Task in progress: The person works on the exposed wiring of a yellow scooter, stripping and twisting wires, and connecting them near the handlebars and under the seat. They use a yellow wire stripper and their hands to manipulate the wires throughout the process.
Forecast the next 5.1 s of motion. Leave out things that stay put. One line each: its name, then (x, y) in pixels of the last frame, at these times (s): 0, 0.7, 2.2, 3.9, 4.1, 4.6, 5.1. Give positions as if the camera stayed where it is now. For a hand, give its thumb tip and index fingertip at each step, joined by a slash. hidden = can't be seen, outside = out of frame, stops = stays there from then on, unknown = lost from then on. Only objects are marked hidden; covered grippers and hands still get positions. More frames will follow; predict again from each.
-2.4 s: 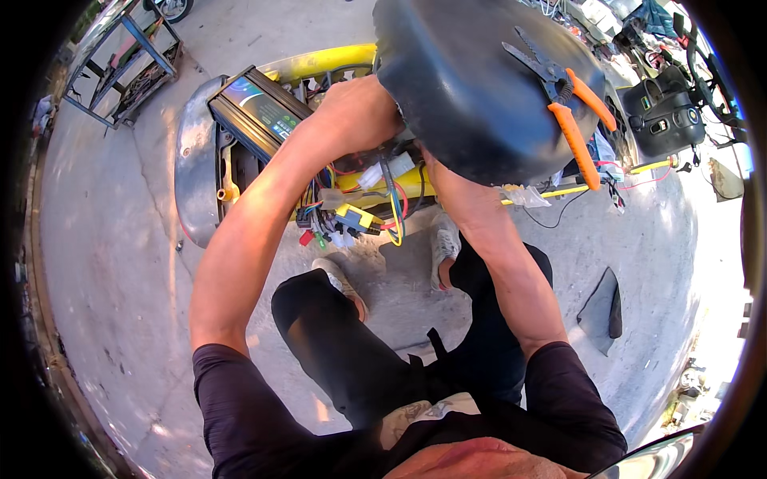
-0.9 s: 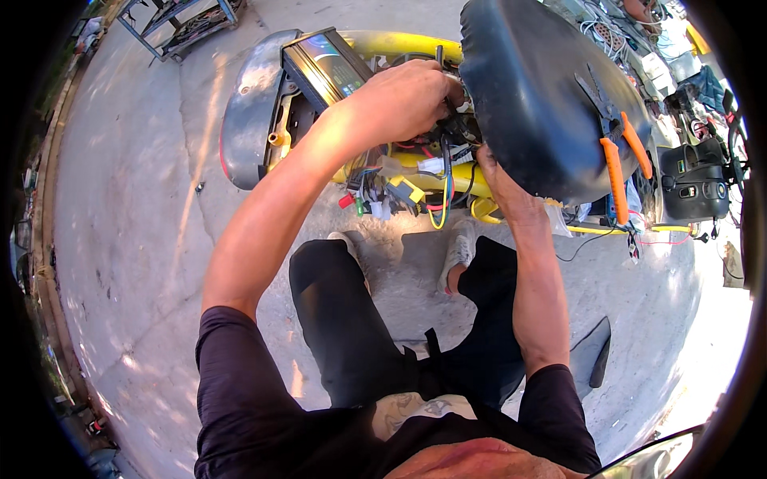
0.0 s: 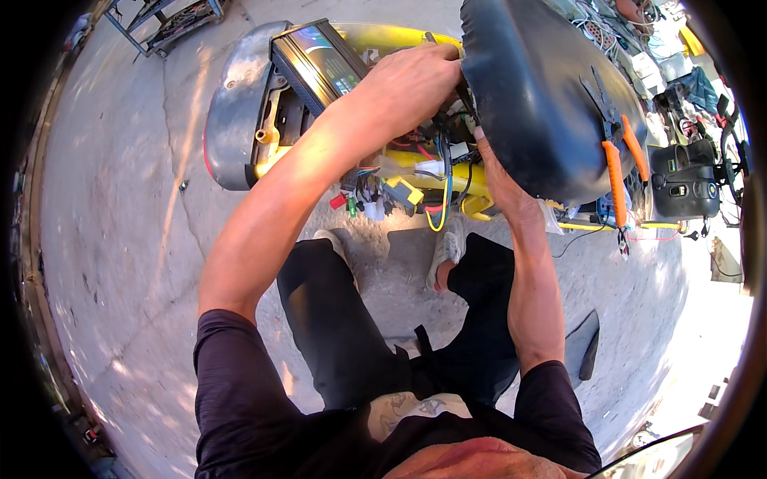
black cable bundle with connectors: (455, 102) (439, 81) (425, 80) (419, 89) (419, 87) (415, 84) (414, 80)
left hand: (439, 89)/(450, 82) (439, 48)/(420, 45) (431, 41)/(419, 41) (414, 55)/(399, 55) (417, 52)/(402, 56) (420, 37)/(412, 53) (419, 33)/(417, 47)
right hand: (486, 135)/(493, 117) (475, 144)/(479, 141) (502, 147)/(496, 139) (510, 144)/(503, 135) (500, 145)/(497, 136) (480, 143)/(489, 129) (486, 146)/(492, 134)

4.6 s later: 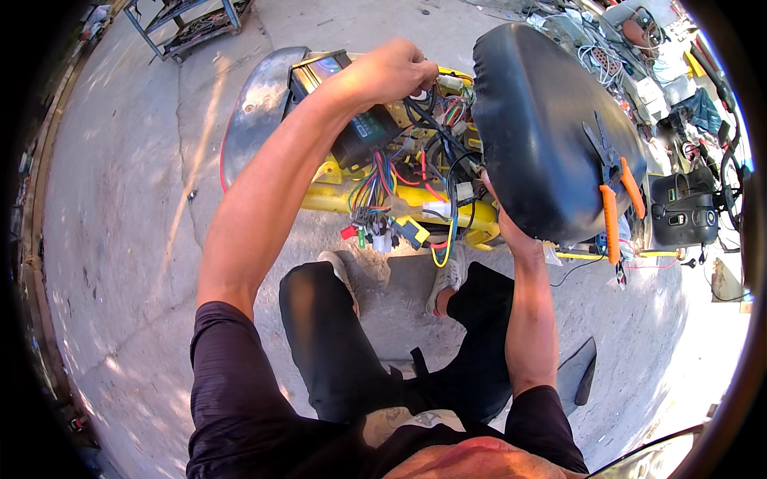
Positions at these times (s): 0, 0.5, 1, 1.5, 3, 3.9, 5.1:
black cable bundle with connectors: (427, 117) (426, 114) (426, 114) (434, 108) (459, 110) (452, 100) (453, 97)
left hand: (434, 72)/(425, 86) (433, 68)/(430, 81) (433, 64)/(430, 81) (427, 68)/(432, 71) (442, 71)/(439, 56) (433, 82)/(435, 60) (436, 67)/(436, 70)
right hand: (486, 178)/(495, 163) (491, 180)/(498, 168) (490, 180)/(498, 167) (494, 181)/(500, 172) (502, 172)/(508, 165) (498, 173)/(505, 157) (495, 193)/(507, 168)

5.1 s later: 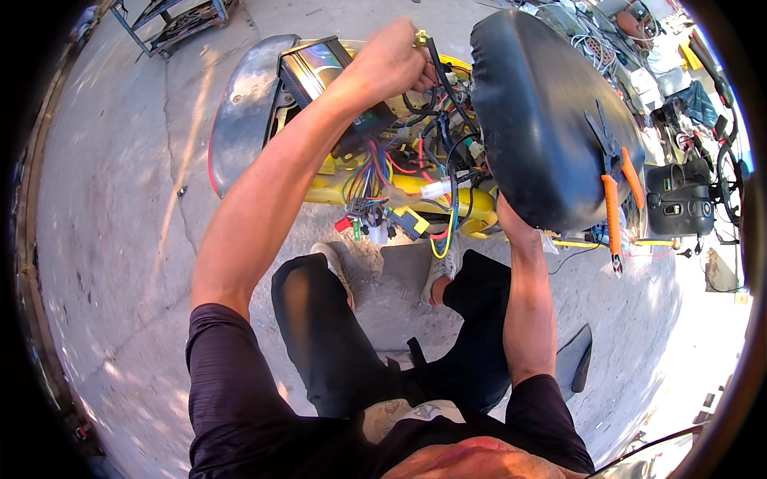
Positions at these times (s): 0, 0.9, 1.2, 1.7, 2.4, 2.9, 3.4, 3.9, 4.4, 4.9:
black scooter seat: (551, 120) (554, 119) (553, 120) (554, 119) (553, 119) (551, 121) (550, 122) (543, 125) (521, 124) (493, 135)
black cable bundle with connectors: (446, 84) (446, 83) (443, 85) (444, 87) (442, 82) (437, 88) (464, 126) stops
short thin red wire: hidden hidden hidden hidden hidden hidden (379, 36) (362, 47) (322, 76) (173, 255)
left hand: (428, 54)/(428, 57) (431, 72)/(416, 65) (436, 73)/(429, 69) (439, 75)/(438, 70) (427, 56)/(429, 51) (420, 70)/(423, 42) (410, 38)/(406, 9) (237, 85)/(236, 58) (158, 213)/(142, 208) (194, 333)/(172, 343)
right hand: (490, 181)/(502, 156) (492, 165)/(495, 152) (495, 162)/(503, 147) (497, 173)/(504, 148) (500, 176)/(507, 151) (505, 171)/(508, 154) (484, 162)/(492, 146) (482, 171)/(481, 149) (454, 160)/(461, 142) (457, 165)/(456, 145)

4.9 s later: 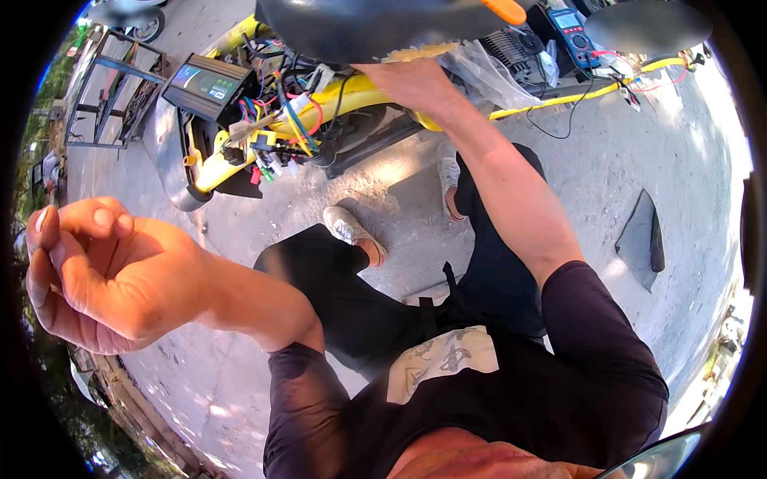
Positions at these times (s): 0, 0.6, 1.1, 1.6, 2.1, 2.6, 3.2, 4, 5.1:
black scooter seat: (378, 22) outside (446, 2) (453, 4) (461, 7) (452, 11) (403, 4) outside outside
short thin red wire: (42, 219) (40, 273) (64, 351) (82, 333) (387, 215) (381, 202) (391, 198) (408, 192) (589, 179)
left hand: (58, 246)/(45, 242) (59, 301)/(42, 313) (57, 315)/(53, 318) (74, 339)/(64, 335) (391, 229)/(391, 224) (382, 207)/(371, 198) (383, 215)/(377, 217) (403, 197)/(404, 193) (519, 197)/(525, 193)
right hand: (360, 68)/(349, 52) (374, 65)/(360, 46) (352, 53)/(373, 47) (353, 43)/(362, 30) (364, 47)/(381, 47) (395, 60)/(396, 38) (433, 80)/(424, 63) (422, 78)/(421, 69) (591, 174)/(579, 174)

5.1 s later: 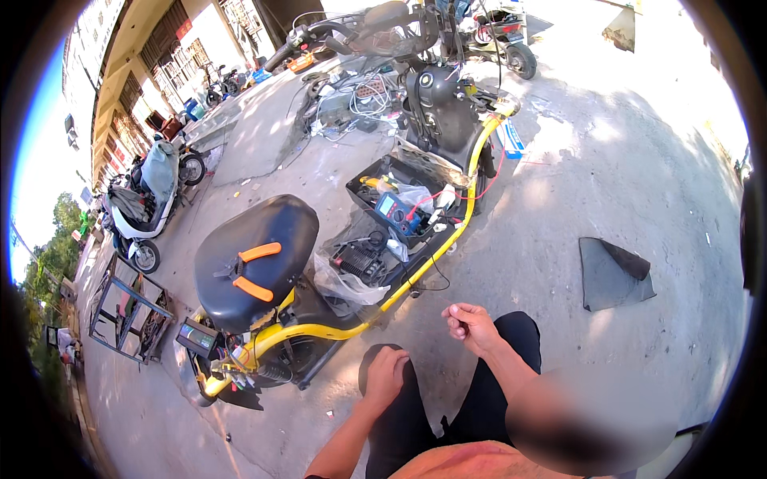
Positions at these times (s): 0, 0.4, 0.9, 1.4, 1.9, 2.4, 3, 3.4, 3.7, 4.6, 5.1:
short thin red wire: (455, 311) (443, 324) (532, 324) (680, 231) (582, 84) (525, 73) (506, 74) (503, 77) (493, 96) (476, 93) (473, 92)
bundle of thin multicolored wires: hidden hidden hidden hidden (438, 105) (438, 105) (440, 105) (443, 125) (453, 119) stops
left hand: (406, 359)/(407, 354) (398, 356)/(396, 351) (426, 380)/(428, 373) (604, 200)/(601, 196) (601, 108)/(595, 107) (586, 93)/(583, 95) (461, 82)/(456, 90) (457, 103)/(451, 107) (466, 98)/(462, 97) (464, 93)/(469, 92) (465, 95)/(469, 96)
right hand: (453, 307)/(445, 314) (444, 319)/(437, 324) (547, 326)/(542, 331) (679, 221)/(673, 228) (577, 76)/(577, 84) (512, 63)/(511, 68) (486, 71)/(486, 74) (481, 77)/(482, 81) (462, 94)/(470, 106) (462, 90)/(467, 96) (460, 91)/(467, 94)

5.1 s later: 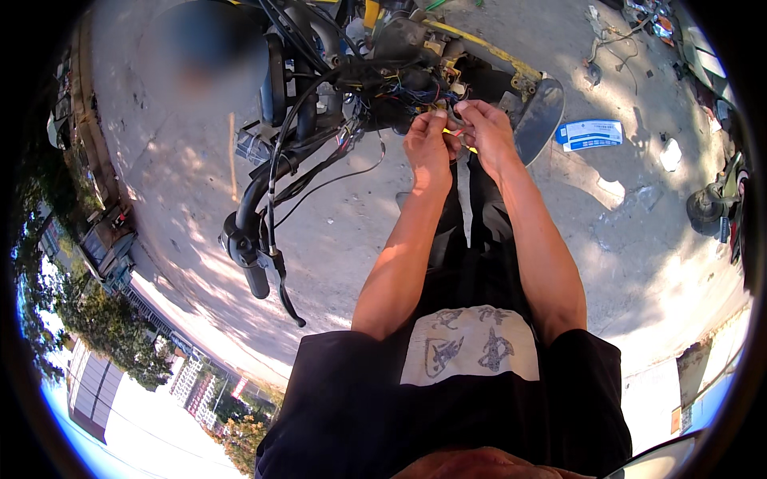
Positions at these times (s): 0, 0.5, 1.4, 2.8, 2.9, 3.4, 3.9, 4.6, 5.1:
short thin red wire: (453, 122) (453, 125) (461, 116) (461, 129) (462, 128) (442, 83) (436, 105) (434, 106) (421, 106)
left hand: (440, 112)/(443, 116) (441, 120)/(436, 119) (397, 131)/(397, 129) (424, 92)/(412, 90) (421, 84)/(407, 86) (413, 75)/(399, 79) (414, 75)/(402, 79) (427, 101)/(415, 100) (409, 102)/(398, 97)
right hand: (460, 102)/(456, 111) (454, 116)/(454, 118) (463, 69)/(469, 80) (462, 103)/(454, 105) (461, 103)/(453, 103) (440, 90)/(438, 75) (436, 107)/(440, 100) (431, 114)/(429, 109) (434, 106)/(429, 102)

